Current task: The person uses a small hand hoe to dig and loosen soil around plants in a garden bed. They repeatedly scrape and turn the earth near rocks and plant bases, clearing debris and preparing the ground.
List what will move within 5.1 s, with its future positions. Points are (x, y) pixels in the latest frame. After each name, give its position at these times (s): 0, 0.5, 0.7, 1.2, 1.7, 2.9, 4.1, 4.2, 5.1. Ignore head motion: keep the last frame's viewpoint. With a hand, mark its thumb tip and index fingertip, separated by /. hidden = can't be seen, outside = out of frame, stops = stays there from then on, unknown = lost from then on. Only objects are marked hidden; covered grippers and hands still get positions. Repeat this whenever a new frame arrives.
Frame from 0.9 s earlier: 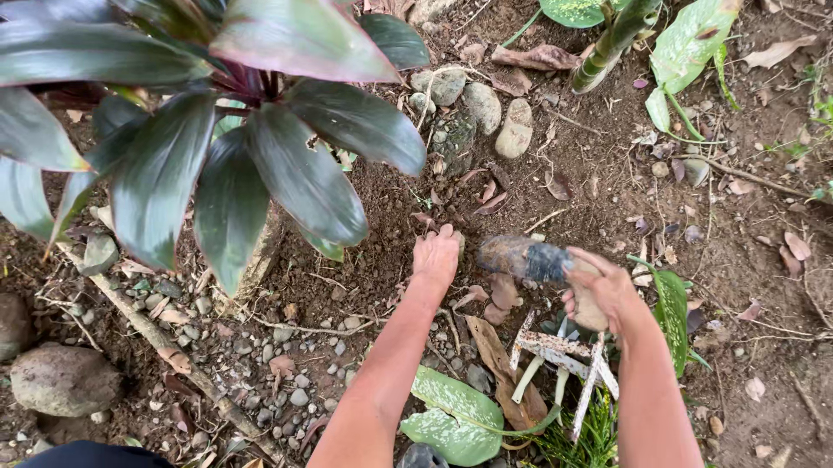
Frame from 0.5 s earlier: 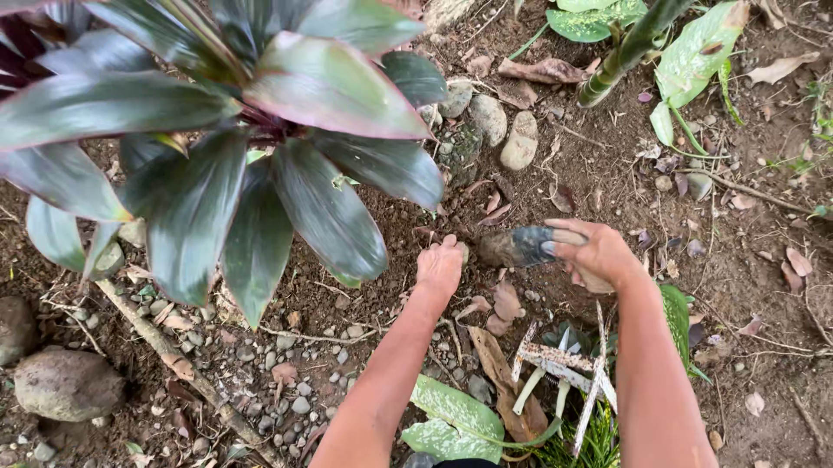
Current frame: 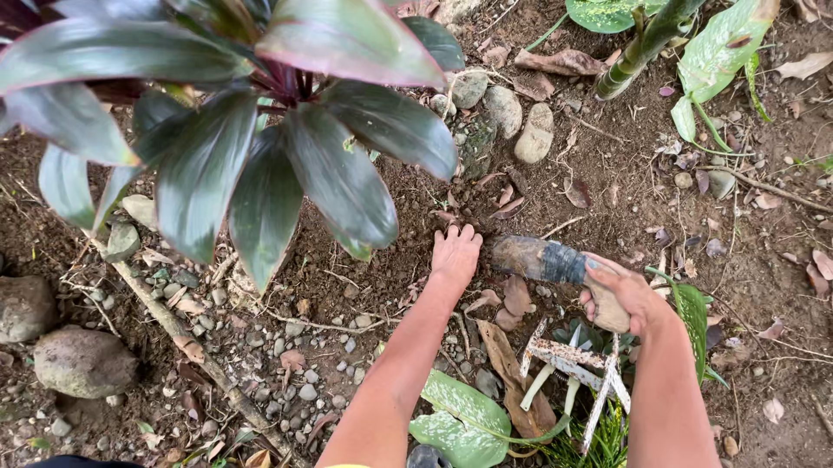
hand trowel with wooden handle: (560, 264) (538, 261) (539, 263) (532, 284) (521, 251) (523, 239) (496, 250) (495, 247) (65, 385)
left hand: (470, 250)/(475, 240) (464, 250)/(463, 246) (461, 247)/(463, 243) (466, 258)/(466, 243) (465, 259)/(467, 247) (463, 275)/(468, 252) (433, 268)/(438, 259) (429, 278)/(435, 255) (169, 393)/(157, 338)
right hand: (592, 270)/(585, 258) (563, 272)/(558, 248) (568, 275)/(565, 260) (547, 308)/(557, 275) (520, 265)/(536, 230) (530, 251)/(536, 220) (512, 258)/(511, 229) (510, 262)/(513, 233) (77, 408)/(73, 342)

